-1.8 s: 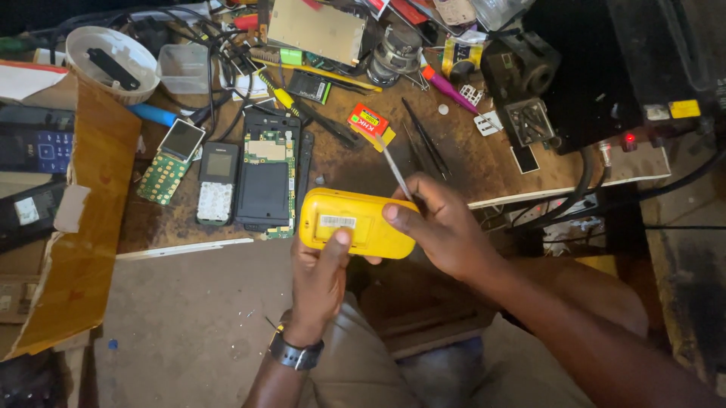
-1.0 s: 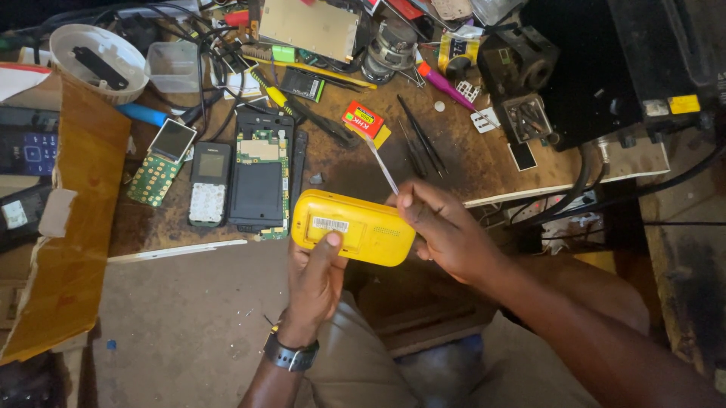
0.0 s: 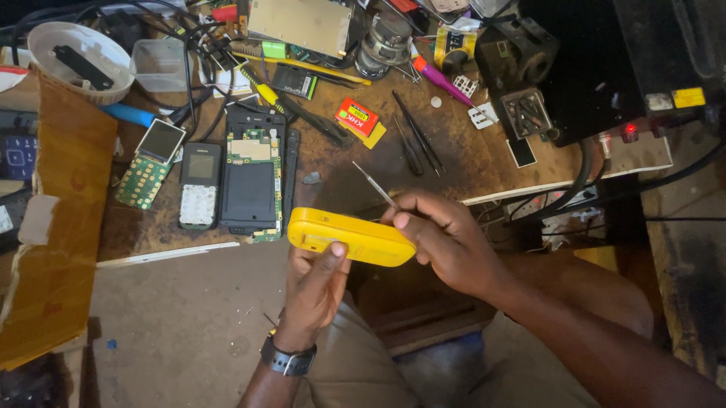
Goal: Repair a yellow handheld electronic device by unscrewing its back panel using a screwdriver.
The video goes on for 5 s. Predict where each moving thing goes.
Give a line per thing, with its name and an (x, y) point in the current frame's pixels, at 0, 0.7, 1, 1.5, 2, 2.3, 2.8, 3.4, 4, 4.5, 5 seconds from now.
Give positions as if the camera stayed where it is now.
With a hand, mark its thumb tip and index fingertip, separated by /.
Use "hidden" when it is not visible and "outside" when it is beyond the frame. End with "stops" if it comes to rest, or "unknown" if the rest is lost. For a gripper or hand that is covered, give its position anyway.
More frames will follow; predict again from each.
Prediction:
yellow handheld phone: (351, 237) (338, 248) (345, 250) (348, 251) (348, 251) (348, 250) (351, 252) (352, 253) (343, 249) (344, 250) (347, 240)
thin silver metal pry tool: (377, 186) (443, 122) (428, 118) (424, 112) (444, 133) stops
small red KHK blade box: (357, 117) (357, 117) (357, 117) (357, 117) (357, 117) (357, 117) (351, 118) (362, 90) (368, 92) (391, 100) (391, 100)
left hand: (339, 246)/(327, 218) (323, 233)/(330, 216) (330, 241)/(339, 221) (333, 240)/(341, 220) (332, 240)/(340, 221) (332, 239)/(341, 219) (334, 239)/(346, 220) (334, 240)/(348, 222) (324, 237)/(340, 220) (327, 238)/(342, 226) (332, 231)/(338, 211)
right hand: (400, 216)/(384, 224) (462, 147)/(458, 139) (446, 144)/(441, 119) (424, 155)/(420, 142) (407, 157)/(403, 150) (389, 159)/(388, 150) (372, 142)/(353, 125) (347, 138)/(337, 124) (378, 119)/(362, 105) (521, 94)/(510, 88) (607, 273)/(599, 268)

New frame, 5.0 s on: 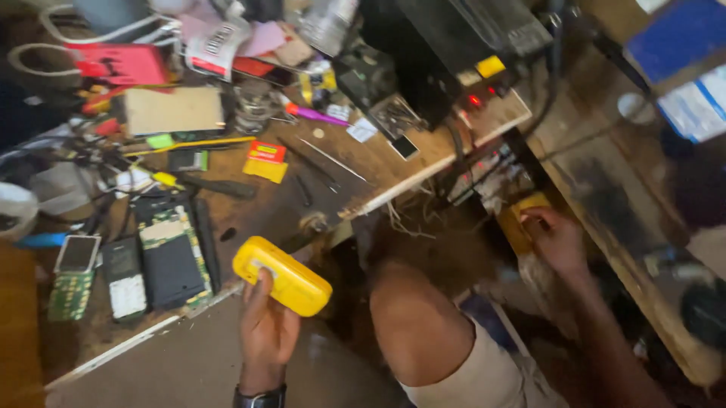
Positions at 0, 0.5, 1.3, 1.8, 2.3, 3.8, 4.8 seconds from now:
yellow handheld phone: (282, 277) (275, 289) (258, 298) (239, 300) (226, 301) (295, 266) (273, 276)
left hand: (262, 274)/(268, 255) (256, 286)/(268, 265) (237, 290)/(259, 275) unknown
right hand: (526, 221)/(520, 219) (545, 228)/(540, 230) (545, 224)/(539, 227) (550, 225)/(548, 220) (603, 203)/(608, 205) (336, 252)/(319, 247) (306, 259)/(302, 261)

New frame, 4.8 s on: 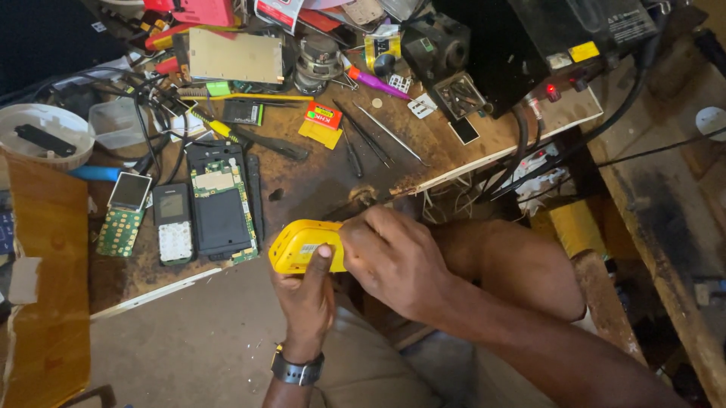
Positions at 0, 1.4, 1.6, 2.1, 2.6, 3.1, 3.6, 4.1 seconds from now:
yellow handheld phone: (310, 247) (311, 245) (318, 246) (332, 260) (320, 254) (329, 259) (339, 267) (342, 239)
left hand: (324, 250)/(296, 229) (325, 253)/(295, 234) (328, 251)/(296, 229) (327, 267)/(315, 231) (329, 266)/(305, 241) (326, 271)/(311, 234) (326, 271)/(322, 233) (344, 251)/(335, 231)
right hand: (351, 235)/(346, 236) (328, 243)/(342, 239) (353, 232)/(353, 232) (365, 244)/(363, 249) (356, 243)/(362, 248) (362, 253)/(361, 253) (376, 248)/(365, 264) (364, 243)/(369, 245)

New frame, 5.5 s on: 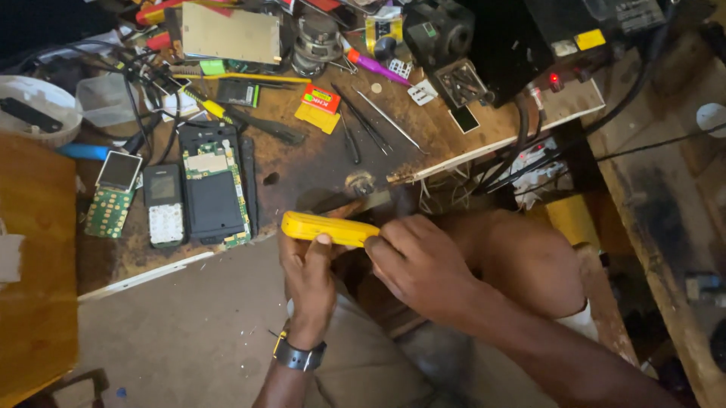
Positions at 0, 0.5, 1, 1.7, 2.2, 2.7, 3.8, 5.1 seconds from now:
yellow handheld phone: (330, 230) (323, 237) (322, 234) (320, 233) (312, 231) (308, 236) (321, 234) (305, 229)
left hand: (326, 236)/(317, 217) (329, 233)/(300, 214) (324, 231)/(295, 211) (324, 237)/(302, 216) (304, 238)/(298, 210) (312, 242)/(290, 227) (305, 238)/(301, 211) (307, 232)/(300, 216)
right hand: (369, 255)/(372, 250) (367, 252)/(375, 253) (365, 245)/(375, 244) (369, 234)/(368, 240) (365, 226)/(358, 216) (356, 229)/(353, 228) (366, 232)/(367, 233) (351, 222)/(342, 219)

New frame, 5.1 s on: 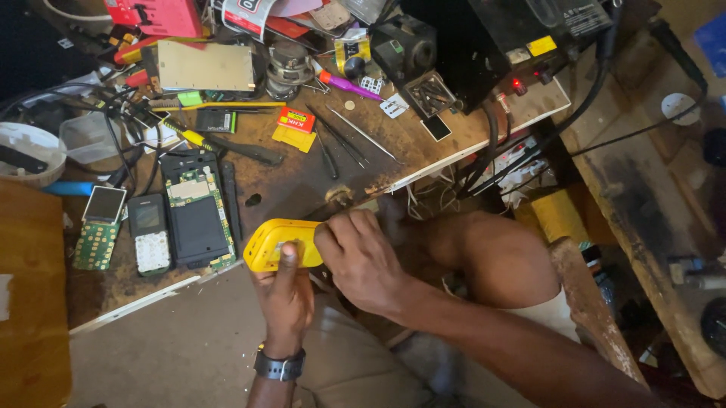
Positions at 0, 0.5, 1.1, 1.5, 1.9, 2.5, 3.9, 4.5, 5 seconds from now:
yellow handheld phone: (286, 245) (289, 245) (283, 247) (288, 248) (288, 245) (303, 252) (294, 250) (295, 249) (302, 253)
left hand: (288, 248)/(282, 233) (282, 251)/(277, 225) (284, 252)/(266, 235) (292, 253)/(273, 238) (290, 249)/(268, 232) (288, 253)/(291, 229) (303, 252)/(287, 225) (314, 253)/(295, 228) (328, 258)/(304, 232)
right hand: (330, 235)/(321, 233) (337, 229)/(331, 232) (327, 233)/(325, 236) (331, 234)/(326, 238) (339, 234)/(329, 234) (338, 247)/(334, 246) (327, 237)/(312, 227) (320, 237)/(315, 225) (322, 240)/(320, 231)

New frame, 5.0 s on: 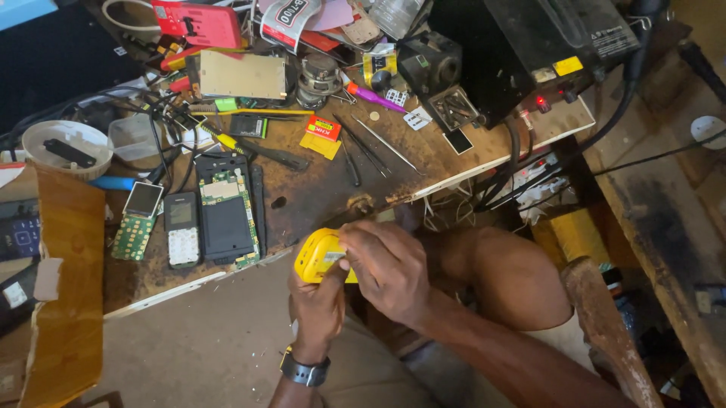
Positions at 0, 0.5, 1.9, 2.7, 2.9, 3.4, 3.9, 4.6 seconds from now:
yellow handheld phone: (322, 256) (339, 263) (327, 245) (319, 249) (320, 248) (330, 249) stops
left hand: (346, 263)/(324, 236) (342, 271)/(327, 235) (352, 261)/(322, 224) (351, 260)/(299, 227) (351, 261)/(301, 226) (353, 268)/(318, 227) (351, 262)/(317, 225) (347, 264)/(309, 226)
right hand: (344, 245)/(342, 236) (350, 233)/(348, 235) (351, 246)/(347, 246) (348, 252)/(337, 250) (350, 249)/(340, 249) (354, 250)/(348, 251) (347, 253)/(345, 258) (349, 254)/(338, 256)

